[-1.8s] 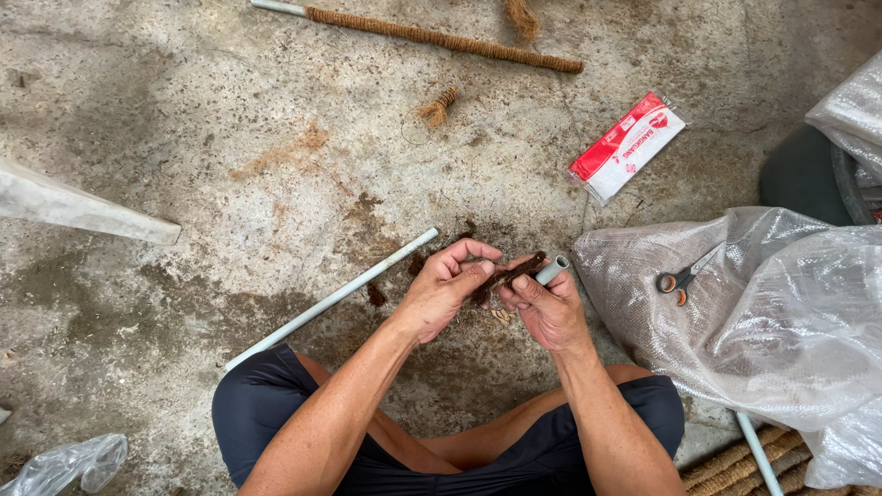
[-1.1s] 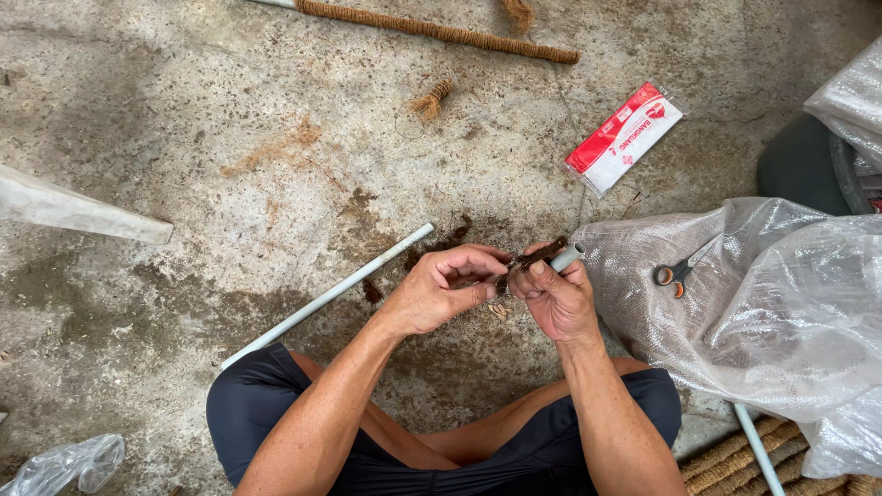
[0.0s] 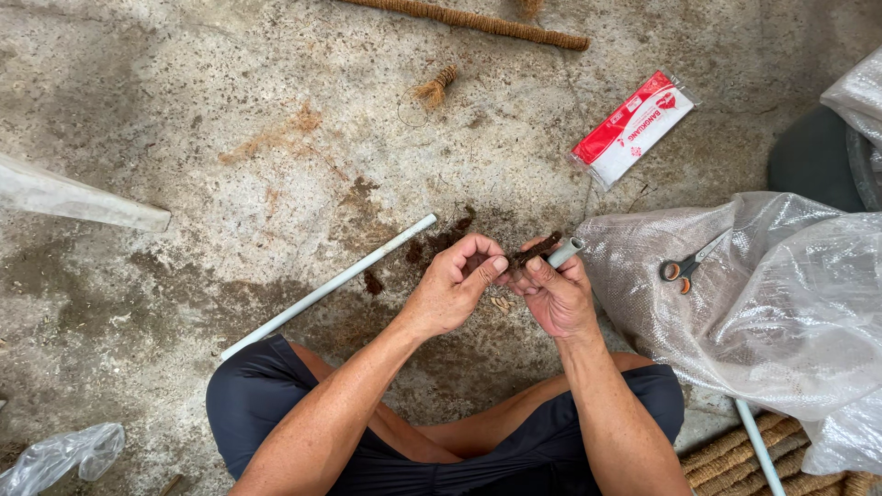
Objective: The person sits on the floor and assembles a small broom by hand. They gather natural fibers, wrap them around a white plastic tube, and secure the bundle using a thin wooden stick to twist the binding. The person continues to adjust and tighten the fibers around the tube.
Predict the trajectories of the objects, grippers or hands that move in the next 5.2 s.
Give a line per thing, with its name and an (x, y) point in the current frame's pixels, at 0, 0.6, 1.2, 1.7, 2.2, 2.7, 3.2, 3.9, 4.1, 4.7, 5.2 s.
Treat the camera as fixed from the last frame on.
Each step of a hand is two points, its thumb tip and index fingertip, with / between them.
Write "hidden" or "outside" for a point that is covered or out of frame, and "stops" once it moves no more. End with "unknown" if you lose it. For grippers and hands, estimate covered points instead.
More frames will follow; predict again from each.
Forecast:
short pale grey plastic tube: (562, 255) (560, 258) (561, 260) (557, 263) (558, 262) (555, 267) (554, 268) (562, 277) stops
left hand: (503, 263)/(504, 262) (506, 269)/(506, 263) (507, 276)/(512, 262) (529, 299)/(511, 269) (514, 282)/(509, 265) (514, 283)/(510, 274) (513, 282)/(505, 251) (515, 284)/(512, 276) (514, 287)/(513, 278) (515, 287)/(521, 249) (514, 284)/(517, 270)
right hand: (538, 262)/(529, 252) (536, 265)/(526, 257) (534, 267)/(525, 257) (529, 268)/(522, 258) (531, 268)/(524, 255) (528, 275)/(522, 270) (528, 277)/(521, 268) (531, 279)/(528, 268) stops

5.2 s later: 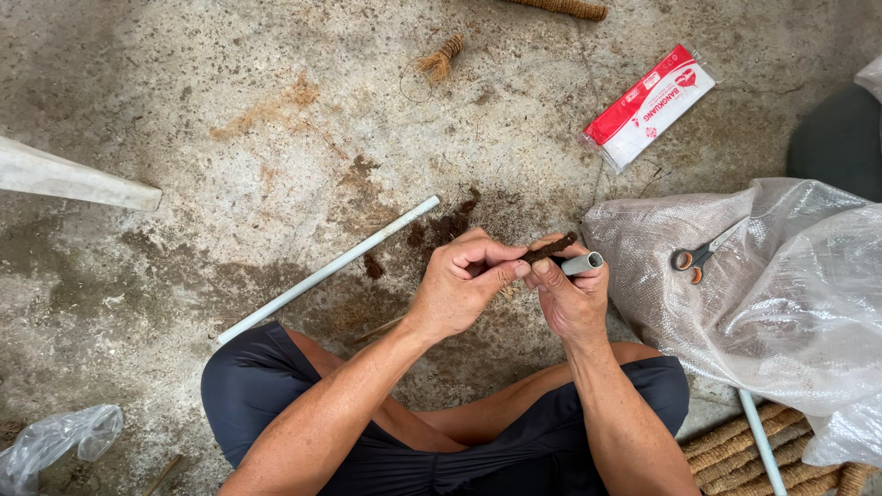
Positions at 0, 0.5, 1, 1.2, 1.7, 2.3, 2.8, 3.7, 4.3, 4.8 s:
thin wooden stick wrapped with dark brown fiber: (535, 255) (538, 252) (534, 244) (534, 247) (538, 253) (540, 253) (538, 254) (491, 213) (534, 305) (529, 308)
short pale grey plastic tube: (577, 265) (580, 263) (575, 261) (576, 264) (582, 269) (583, 270) (576, 271) (508, 352) (547, 402) (616, 267)
left hand: (522, 271)/(525, 257) (519, 266)/(528, 254) (518, 256)/(523, 251) (516, 258)/(522, 253) (520, 265)/(529, 256) (516, 261)/(532, 256) (522, 266)/(527, 264) (485, 222)/(483, 226) (509, 310)/(508, 303) (515, 317)/(518, 310)
right hand: (542, 267)/(538, 250) (542, 264)/(540, 247) (541, 269)/(541, 253) (533, 276)/(538, 254) (539, 272)/(545, 258) (539, 270)/(546, 259) (536, 274)/(542, 255) (485, 328)/(512, 344) (530, 337)/(553, 382) (574, 270)/(596, 283)

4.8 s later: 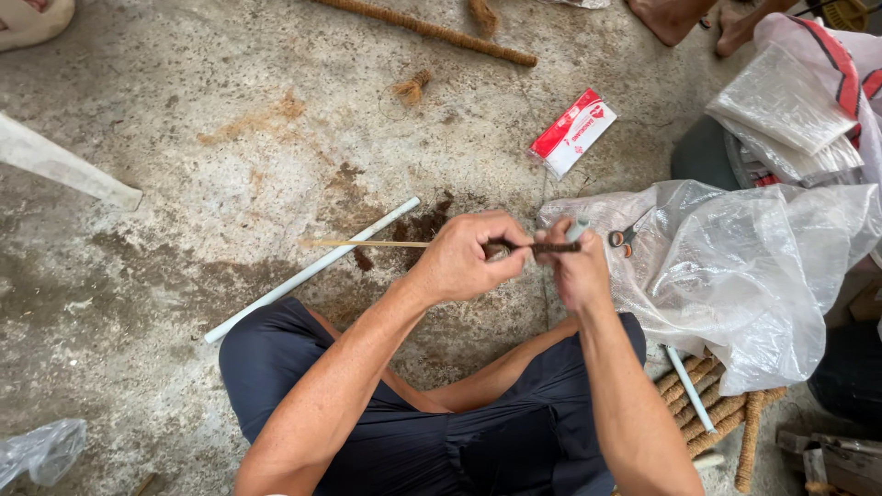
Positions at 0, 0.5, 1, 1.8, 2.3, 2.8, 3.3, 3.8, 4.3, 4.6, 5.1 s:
thin wooden stick wrapped with dark brown fiber: (537, 248) (526, 241) (538, 274) (529, 247) (545, 276) (537, 249) (537, 249) (547, 276) (529, 244) (531, 270) (550, 275)
short pale grey plastic tube: (575, 233) (562, 311) (578, 235) (523, 314) (580, 232) (562, 280) (536, 329) (588, 241) (537, 300) (534, 310) (577, 265)
left hand: (527, 257)/(528, 252) (512, 253)/(510, 249) (524, 284)/(520, 276) (514, 255)/(518, 254) (529, 281)/(531, 277) (524, 259)/(525, 254) (520, 258)/(520, 259) (534, 285)/(537, 276) (513, 256)/(511, 252) (515, 276)/(513, 281) (537, 285)/(537, 283)
right hand: (544, 240)/(560, 248) (538, 275)/(562, 295) (537, 243)/(561, 250) (527, 305)/(529, 298) (545, 255)/(569, 250) (534, 275)/(541, 285) (525, 305)/(539, 312) (546, 253)/(570, 256) (509, 291)/(522, 301) (536, 305)/(544, 294) (547, 275)/(562, 277)

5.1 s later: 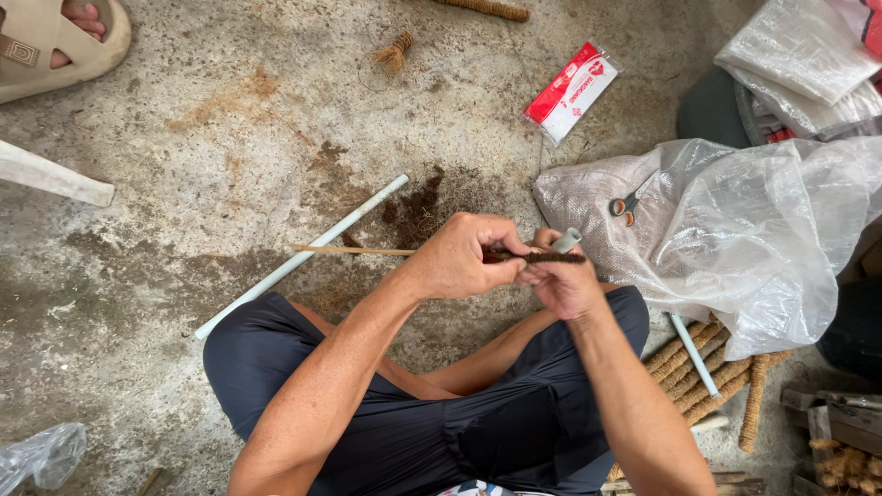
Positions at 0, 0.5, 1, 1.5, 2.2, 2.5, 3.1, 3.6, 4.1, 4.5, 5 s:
thin wooden stick wrapped with dark brown fiber: (535, 258) (508, 227) (525, 277) (529, 253) (531, 270) (535, 249) (520, 231) (526, 289) (508, 218) (508, 226) (500, 223)
short pale grey plastic tube: (564, 244) (511, 300) (568, 246) (557, 260) (574, 243) (555, 262) (511, 297) (567, 248) (546, 242) (546, 242) (535, 233)
left hand: (522, 269)/(522, 267) (498, 237)/(495, 233) (500, 278)/(502, 281) (511, 259)/(516, 256) (507, 275)/(508, 274) (520, 260)/(520, 254) (509, 238)/(508, 231) (508, 291)/(511, 291) (492, 225)/(496, 222) (496, 232)/(499, 226) (477, 223)/(489, 220)
right hand: (532, 256)/(549, 257) (485, 294)/(506, 302) (534, 250)/(560, 252) (532, 262)/(544, 277) (535, 259)/(559, 258) (534, 260)/(546, 270) (502, 291)/(512, 285) (527, 272)/(554, 267) (515, 241)/(527, 251) (513, 237)/(509, 215) (507, 231)/(493, 225)

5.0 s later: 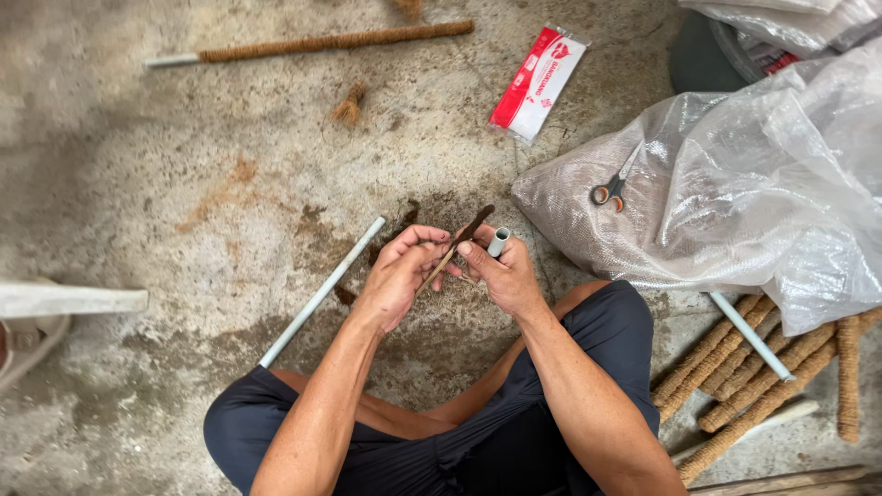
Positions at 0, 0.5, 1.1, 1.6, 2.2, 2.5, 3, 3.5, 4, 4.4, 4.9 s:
thin wooden stick wrapped with dark brown fiber: (459, 241) (473, 239) (497, 232) (487, 222) (473, 239) (477, 245) (469, 249) (447, 266) (442, 267) (428, 260) (389, 254)
short pale grey plastic tube: (498, 244) (507, 244) (533, 240) (525, 223) (502, 242) (511, 244) (500, 242) (476, 262) (477, 260) (465, 265) (430, 315)
left hand: (434, 246)/(448, 240) (457, 247)/(464, 242) (463, 239)/(473, 238) (503, 248)/(495, 214) (482, 255)/(478, 223) (485, 258)/(475, 236) (479, 273)/(467, 252) (453, 287)/(445, 272) (438, 284)/(438, 272) (425, 274)/(425, 267) (385, 268)/(385, 263)
right hand: (465, 248)/(456, 244) (477, 248)/(465, 244) (503, 241)/(490, 237) (496, 227)/(483, 217) (476, 248)/(464, 241) (484, 253)/(471, 241) (473, 255)/(460, 246) (453, 274)/(440, 265) (452, 273)/(440, 268) (442, 273)/(452, 276) (412, 312)/(430, 308)

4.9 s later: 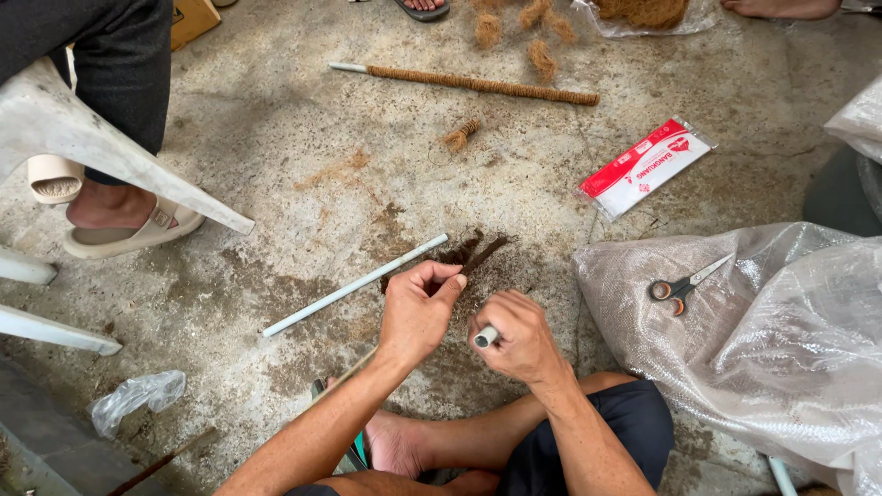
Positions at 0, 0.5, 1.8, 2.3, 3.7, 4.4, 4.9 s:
thin wooden stick wrapped with dark brown fiber: (470, 266) (486, 316) (472, 314) (506, 321) (505, 303) (509, 298) (497, 289)
short pale grey plastic tube: (487, 336) (515, 335) (482, 355) (537, 302) (537, 315) (543, 315) (534, 309)
left hand: (461, 277)/(464, 272) (455, 321)/(468, 324) (444, 316)/(457, 325) (491, 328)/(493, 327) (492, 316)/(494, 312) (493, 311)/(498, 304) (485, 301)/(490, 294)
right hand: (472, 326)/(487, 329) (484, 322)/(506, 328) (477, 338)/(486, 341) (507, 320)/(523, 320) (504, 315)/(500, 306) (507, 312)/(503, 297) (509, 305)/(505, 286)

